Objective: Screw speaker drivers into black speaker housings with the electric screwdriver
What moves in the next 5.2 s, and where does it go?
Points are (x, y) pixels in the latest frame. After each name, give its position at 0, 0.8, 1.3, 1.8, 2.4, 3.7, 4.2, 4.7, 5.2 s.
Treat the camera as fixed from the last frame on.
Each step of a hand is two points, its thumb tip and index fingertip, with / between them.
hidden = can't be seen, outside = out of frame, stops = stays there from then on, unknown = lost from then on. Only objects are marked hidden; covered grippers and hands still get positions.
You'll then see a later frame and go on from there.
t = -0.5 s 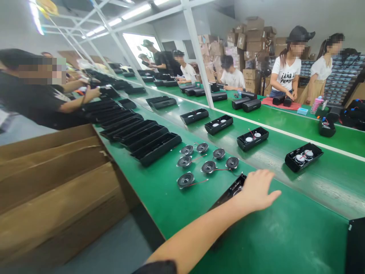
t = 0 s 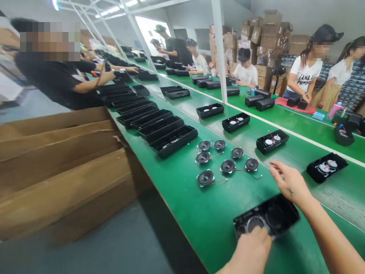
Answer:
black speaker housing: (266, 219) (287, 256) (287, 256) (287, 256) (287, 256) (292, 264) (292, 263) (296, 256) (282, 250)
round speaker driver with red wire: (228, 166) (228, 167) (252, 196) (254, 194) (272, 223) (281, 250) (281, 251) (291, 245) hidden
round speaker driver with red wire: (252, 164) (270, 165) (309, 207) (312, 213) (325, 269) (305, 259) (305, 258) (307, 254) (300, 256)
left hand: (264, 254)/(267, 252) (230, 175)/(234, 161) (255, 188)/(252, 198) (261, 188)/(257, 185) (263, 227)/(269, 209) (281, 270)/(283, 255) (281, 270)/(284, 253) outside/(299, 258) (287, 273)/(302, 260)
right hand: (271, 169)/(269, 166) (267, 161)/(267, 157) (308, 213)/(314, 209) (313, 224)/(306, 205) outside/(323, 256) outside/(304, 254) outside/(304, 254) outside unknown

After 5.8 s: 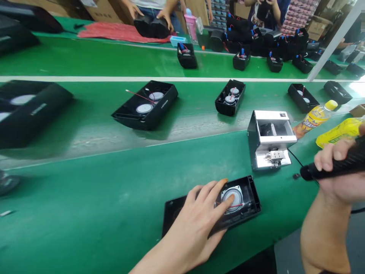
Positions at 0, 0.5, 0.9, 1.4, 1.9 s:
black electric screwdriver with yellow cord: (342, 162) (319, 144) (317, 145) (304, 185) hidden
black speaker housing: (212, 209) (213, 209) (215, 213) (217, 214) (218, 214)
round speaker driver with red wire: (232, 199) (233, 198) (234, 204) (235, 206) (235, 207)
left hand: (224, 220)/(234, 199) (227, 223)/(234, 200) (228, 229)/(236, 205) (226, 238)/(236, 207) (223, 236)/(236, 208)
right hand: outside/(345, 146) (363, 158)/(300, 146) (363, 156)/(302, 148) (357, 199)/(329, 184) unknown

